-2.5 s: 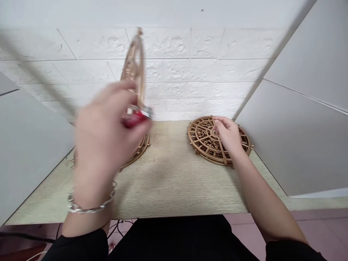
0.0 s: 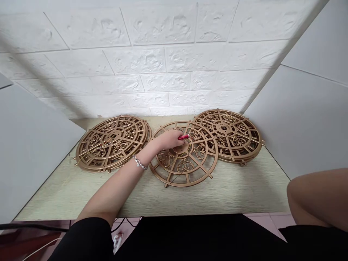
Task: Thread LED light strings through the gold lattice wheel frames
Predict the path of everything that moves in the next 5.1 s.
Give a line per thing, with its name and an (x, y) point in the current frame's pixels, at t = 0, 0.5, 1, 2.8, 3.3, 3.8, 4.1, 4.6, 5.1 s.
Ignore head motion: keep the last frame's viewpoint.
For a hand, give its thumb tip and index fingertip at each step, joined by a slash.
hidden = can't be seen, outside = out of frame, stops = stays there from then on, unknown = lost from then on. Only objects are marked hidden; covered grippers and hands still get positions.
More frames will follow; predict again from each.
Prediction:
small red hand tool: (183, 137) (182, 132) (179, 132) (172, 123) (170, 128) (169, 129) (171, 129) (173, 133) (173, 133)
thin wire string: hidden hidden hidden (171, 102) (175, 117) (173, 111) (169, 112) (170, 133) (167, 145)
left hand: (183, 141)/(179, 143) (183, 138)/(179, 139) (182, 139)/(180, 138) (181, 123)/(175, 128) (179, 126)/(175, 128) (179, 126)/(174, 128) (167, 110)/(175, 124) (167, 117)/(176, 128) (168, 119)/(175, 129)

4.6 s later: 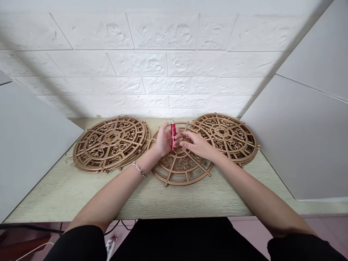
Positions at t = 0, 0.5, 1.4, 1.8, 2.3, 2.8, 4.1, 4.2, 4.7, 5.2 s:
small red hand tool: (173, 136) (173, 136) (177, 138) (176, 141) stops
thin wire string: (170, 136) (167, 147) (193, 119) (188, 128) (187, 130) (187, 128) (189, 131) (190, 132) (188, 131) (184, 136)
left hand: (168, 120)/(176, 131) (169, 122)/(175, 132) (179, 127)/(184, 128) (180, 127)/(181, 137) (180, 131)/(185, 135) (176, 127)/(188, 127) (189, 141)/(188, 136) (188, 140)/(187, 138) (187, 134)/(187, 134) (187, 134)/(184, 136)
right hand: (178, 142)/(177, 136) (184, 142)/(179, 138) (194, 126)/(191, 128) (189, 129)/(186, 131) (188, 131)/(190, 134) (189, 130)/(192, 134) (192, 130)/(195, 132) (194, 128)/(196, 132) (189, 131)/(191, 134) (184, 137)/(186, 140)

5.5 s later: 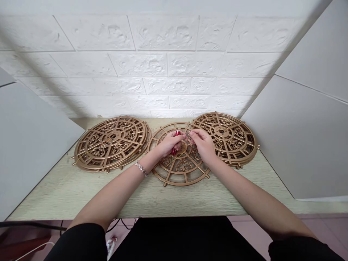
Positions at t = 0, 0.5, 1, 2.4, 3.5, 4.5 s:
thin wire string: (188, 133) (188, 135) (189, 135) (186, 137) (184, 178) (186, 177)
left hand: (189, 137)/(185, 138) (190, 135)/(184, 139) (188, 136)/(181, 139) (187, 135)/(181, 137) (186, 143)/(180, 144) (184, 128)/(183, 132)
right hand: (190, 133)/(189, 133) (188, 136)/(189, 138) (192, 134)/(192, 135) (189, 137)/(188, 139) (191, 135)/(188, 137) (185, 137)/(183, 129)

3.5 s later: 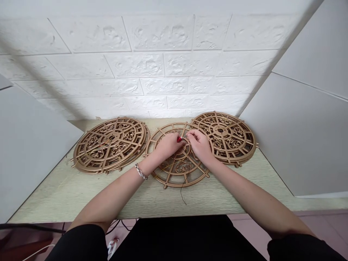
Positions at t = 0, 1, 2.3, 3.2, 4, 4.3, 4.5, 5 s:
small red hand tool: (179, 139) (171, 138) (169, 135) (172, 132) (166, 143) stops
thin wire string: (183, 178) (184, 177) (186, 176) (188, 179) stops
left hand: (185, 143)/(178, 144) (182, 128)/(181, 132) (185, 132)/(178, 135) (186, 135)/(184, 137) (179, 131)/(172, 140) (180, 133)/(174, 140) (180, 132)/(173, 141) (178, 139)/(174, 142)
right hand: (189, 135)/(186, 137) (184, 137)/(181, 128) (182, 128)/(182, 130) (179, 131)/(177, 132) (179, 135)/(180, 141) (177, 138)/(175, 141) (177, 139)/(174, 141) (176, 141)/(174, 143)

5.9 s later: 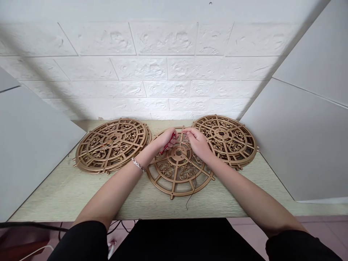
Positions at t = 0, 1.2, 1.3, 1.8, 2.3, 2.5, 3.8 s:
small red hand tool: (168, 143) (168, 141) (168, 141) (170, 141) (171, 142) (172, 142) (146, 118)
thin wire string: (194, 181) (194, 184) (194, 184) (194, 185) (194, 185) (194, 186) (192, 190)
left hand: (177, 134)/(176, 137) (172, 131)/(173, 130) (172, 131)/(174, 130) (174, 131)/(176, 131) (175, 132)/(177, 131) (175, 132)/(178, 132) (142, 89)/(155, 104)
right hand: (188, 132)/(181, 132) (172, 157)/(167, 158) (172, 155)/(167, 159) (170, 157)/(175, 158) (173, 155)/(176, 159) (173, 156)/(176, 158) (191, 148)/(190, 153)

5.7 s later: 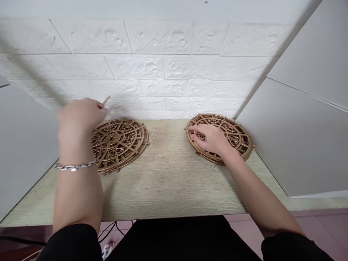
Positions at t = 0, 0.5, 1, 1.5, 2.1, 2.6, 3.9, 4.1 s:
gold lattice wheel frame: (219, 136) (226, 137) stops
gold lattice wheel frame: hidden hidden hidden (185, 140) (185, 148) (184, 150) (179, 154) (179, 156)
small red hand tool: (101, 107) (129, 128) (159, 151) (192, 176) (164, 147) (170, 139) (179, 145) (179, 143)
thin wire string: hidden hidden hidden hidden hidden hidden (189, 115) (197, 112)
right hand: (194, 135)/(188, 130) (184, 143)/(180, 141) (216, 110)/(194, 118) (214, 125)/(206, 119) (209, 130)/(208, 133) (192, 134)/(191, 137) (189, 133)/(186, 138) (196, 126)/(191, 128)

